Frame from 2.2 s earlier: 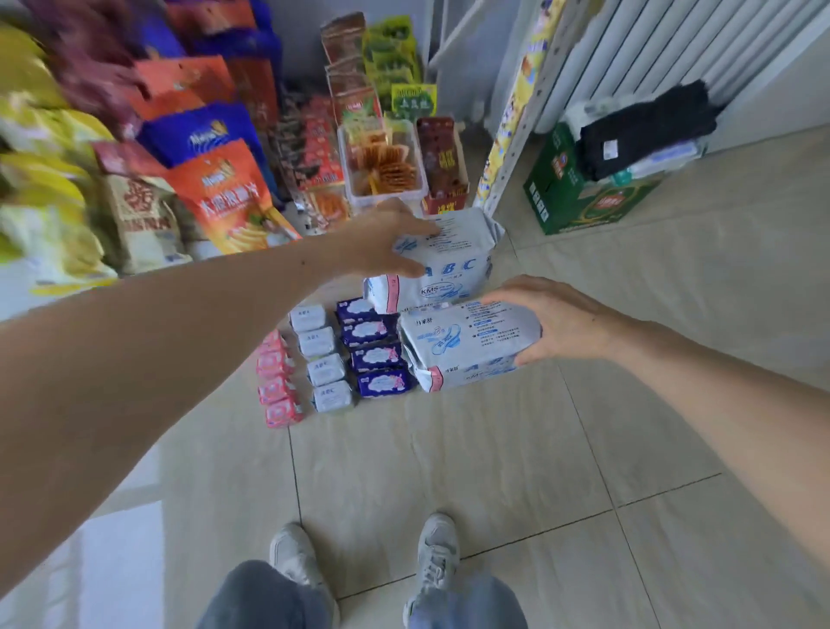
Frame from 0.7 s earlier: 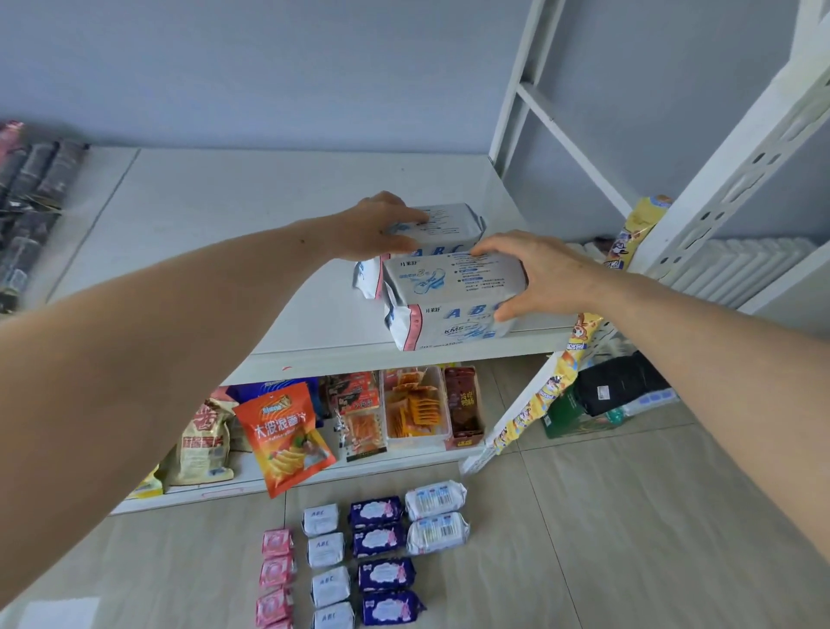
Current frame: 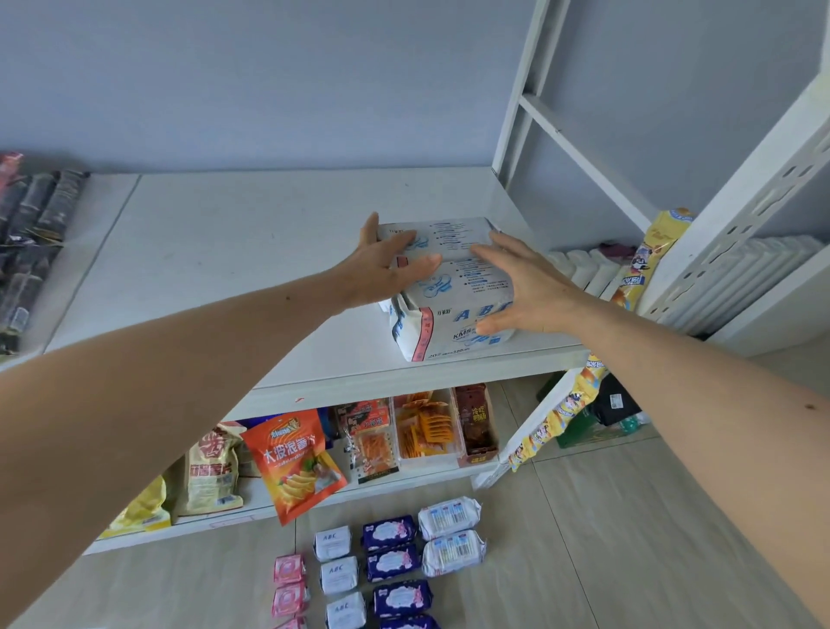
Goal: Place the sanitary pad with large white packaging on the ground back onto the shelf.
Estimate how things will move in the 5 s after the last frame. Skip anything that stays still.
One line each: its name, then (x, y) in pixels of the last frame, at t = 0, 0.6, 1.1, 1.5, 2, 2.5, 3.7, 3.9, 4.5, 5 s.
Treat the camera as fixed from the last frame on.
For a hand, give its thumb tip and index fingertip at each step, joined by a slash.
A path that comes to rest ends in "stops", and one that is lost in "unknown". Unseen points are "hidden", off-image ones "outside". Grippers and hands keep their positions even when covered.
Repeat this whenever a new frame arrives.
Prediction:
large white ABC sanitary pad pack: (434, 240) (456, 195) (461, 176) (465, 177) (483, 154) stops
large white ABC sanitary pad pack: (451, 305) (469, 241) (468, 220) (469, 219) (473, 209) stops
left hand: (438, 259)/(415, 234) (458, 199)/(447, 196) (461, 177)/(442, 165) (456, 172)/(434, 151) (428, 240)/(418, 216) (436, 449)/(436, 436) (444, 547)/(441, 533) (445, 536)/(443, 516) (446, 528)/(446, 505) (444, 535)/(447, 505)
right hand: (476, 330)/(473, 243) (488, 259)/(483, 193) (486, 236)/(481, 175) (493, 239)/(494, 163) (496, 294)/(489, 233) (493, 486)/(483, 456) (473, 577)/(462, 540) (469, 573)/(459, 538) (479, 575)/(475, 548) (486, 577)/(475, 541)

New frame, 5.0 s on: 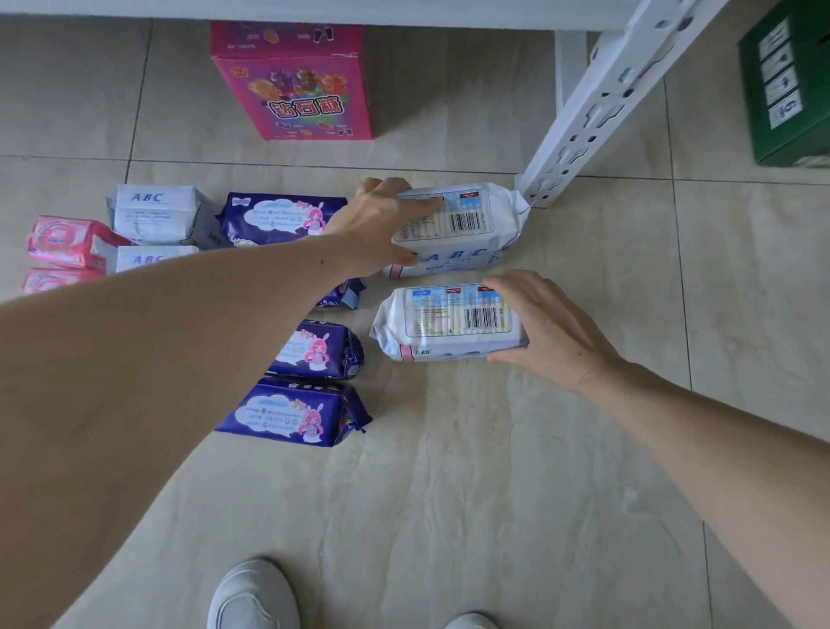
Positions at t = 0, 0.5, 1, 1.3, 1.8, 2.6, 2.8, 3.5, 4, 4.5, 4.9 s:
large white ABC sanitary pad pack: (456, 228) (495, 147) hidden hidden hidden hidden hidden hidden hidden hidden hidden
large white ABC sanitary pad pack: (450, 323) (519, 309) hidden hidden hidden hidden hidden hidden hidden hidden hidden
left hand: (415, 254)/(439, 191) (423, 179)/(464, 61) unknown
right hand: (490, 358)/(486, 281) (624, 374)/(607, 204) unknown

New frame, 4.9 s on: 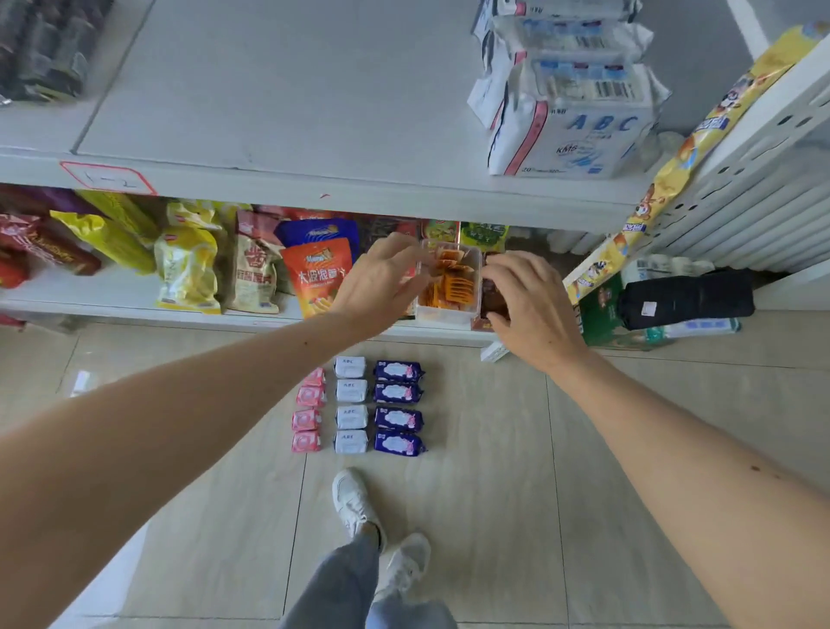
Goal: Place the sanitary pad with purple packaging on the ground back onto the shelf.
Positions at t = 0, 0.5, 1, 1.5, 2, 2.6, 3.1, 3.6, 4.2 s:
purple sanitary pad pack: (398, 419) (398, 419) (398, 419) (400, 421) (399, 421) (402, 418) (398, 365) (357, 210) (341, 32)
purple sanitary pad pack: (398, 444) (398, 444) (398, 444) (404, 449) (410, 457) (422, 454) (437, 413) (418, 305) (392, 122)
left hand: (423, 271)/(429, 260) (382, 399)/(385, 398) (383, 421)/(385, 417) (389, 427)/(396, 412) (384, 425)/(396, 409) (386, 416)/(400, 400) (372, 361)/(395, 336) (315, 207)/(357, 160) (307, 38)/outside
right hand: (496, 312)/(486, 272) (430, 427)/(426, 397) (400, 458)/(400, 436) (412, 472)/(412, 447) (421, 470)/(418, 454) (435, 468)/(432, 449) (456, 435)/(449, 400) (447, 334)/(438, 275) (426, 138)/(409, 89)

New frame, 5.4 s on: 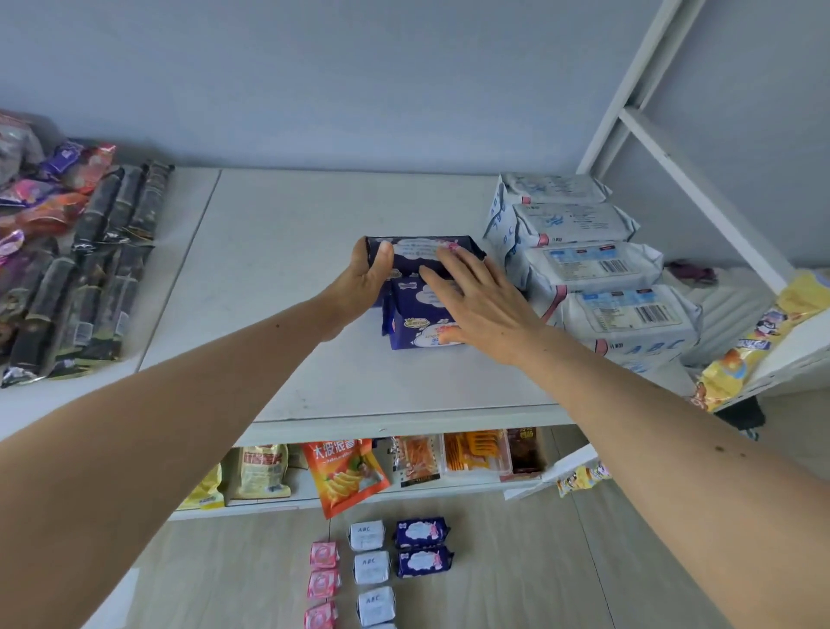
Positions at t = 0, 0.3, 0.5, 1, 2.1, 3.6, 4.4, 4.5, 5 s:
purple sanitary pad pack: (421, 254) (433, 212) (435, 202) stops
purple sanitary pad pack: (434, 311) (439, 265) (439, 254) (438, 245) (455, 230) stops
purple sanitary pad pack: (421, 532) (421, 532) (421, 532) (421, 532) (421, 532) (421, 532) (425, 532) (424, 531) (442, 546)
purple sanitary pad pack: (424, 560) (424, 560) (424, 560) (424, 560) (424, 560) (424, 560) (441, 575) (444, 577) (469, 597)
left hand: (391, 243)/(396, 254) (400, 192)/(410, 215) (409, 179)/(409, 193) (416, 197)/(413, 203) (444, 319)/(423, 293) (416, 554)/(408, 531) (416, 538)/(417, 510) (416, 536)/(416, 510) (442, 556)/(433, 524)
right hand: (441, 333)/(428, 263) (446, 279)/(434, 215) (446, 273)/(437, 203) (451, 268)/(440, 190) (495, 370)/(483, 343) (438, 588)/(433, 556) (457, 587)/(451, 568) (460, 589)/(454, 569) (489, 609)/(480, 580)

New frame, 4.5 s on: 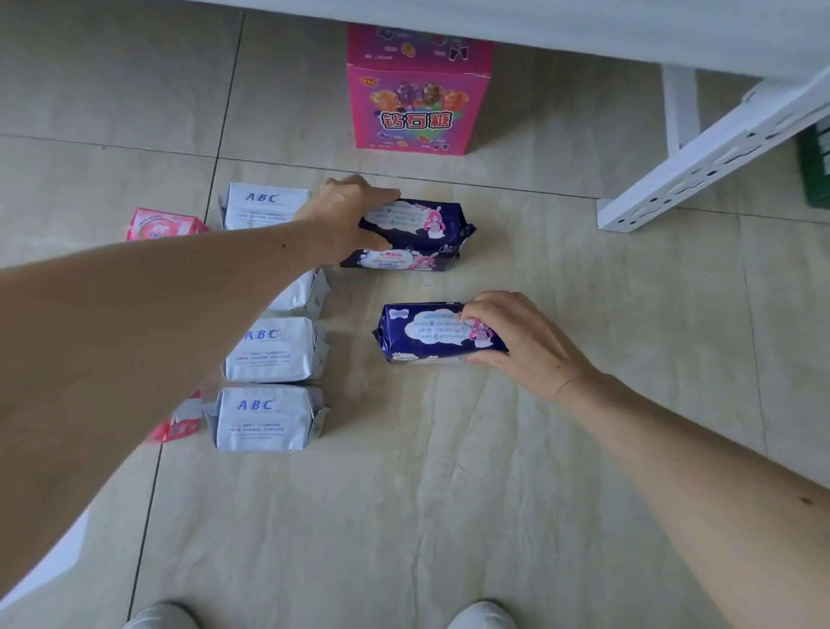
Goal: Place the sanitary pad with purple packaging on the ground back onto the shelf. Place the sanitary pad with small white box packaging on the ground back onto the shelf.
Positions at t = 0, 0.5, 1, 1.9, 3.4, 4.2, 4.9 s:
purple sanitary pad pack: (409, 233) outside hidden hidden hidden hidden hidden
purple sanitary pad pack: (438, 331) (563, 286) hidden hidden hidden hidden hidden
left hand: (388, 241)/(397, 190) outside unknown
right hand: (471, 357)/(465, 318) (693, 358)/(670, 205) unknown

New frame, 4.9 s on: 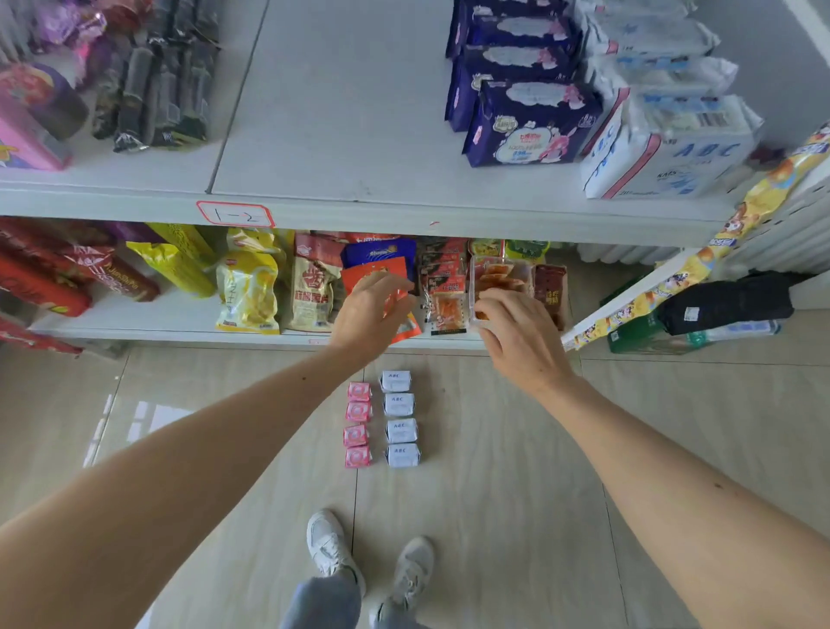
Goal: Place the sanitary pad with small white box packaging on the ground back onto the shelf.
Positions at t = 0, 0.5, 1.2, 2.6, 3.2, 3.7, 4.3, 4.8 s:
small white ABC sanitary pad box: (401, 431) (401, 431) (401, 431) (416, 431) (446, 357) (382, 118) (379, 82) (383, 64)
small white ABC sanitary pad box: (403, 455) (403, 455) (403, 455) (437, 467) (477, 419) (425, 202) (407, 139) (403, 138)
left hand: (408, 294)/(411, 286) (368, 391)/(372, 384) (392, 439)/(394, 430) (406, 442)/(413, 417) (428, 373)/(448, 333) (360, 136)/(379, 71) (359, 90)/(371, 44) (360, 27)/(383, 67)
right hand: (488, 326)/(481, 307) (433, 402)/(428, 384) (408, 476)/(405, 456) (445, 484)/(436, 445) (488, 458)/(485, 381) (433, 216)/(426, 123) (409, 148)/(409, 79) (406, 162)/(403, 69)

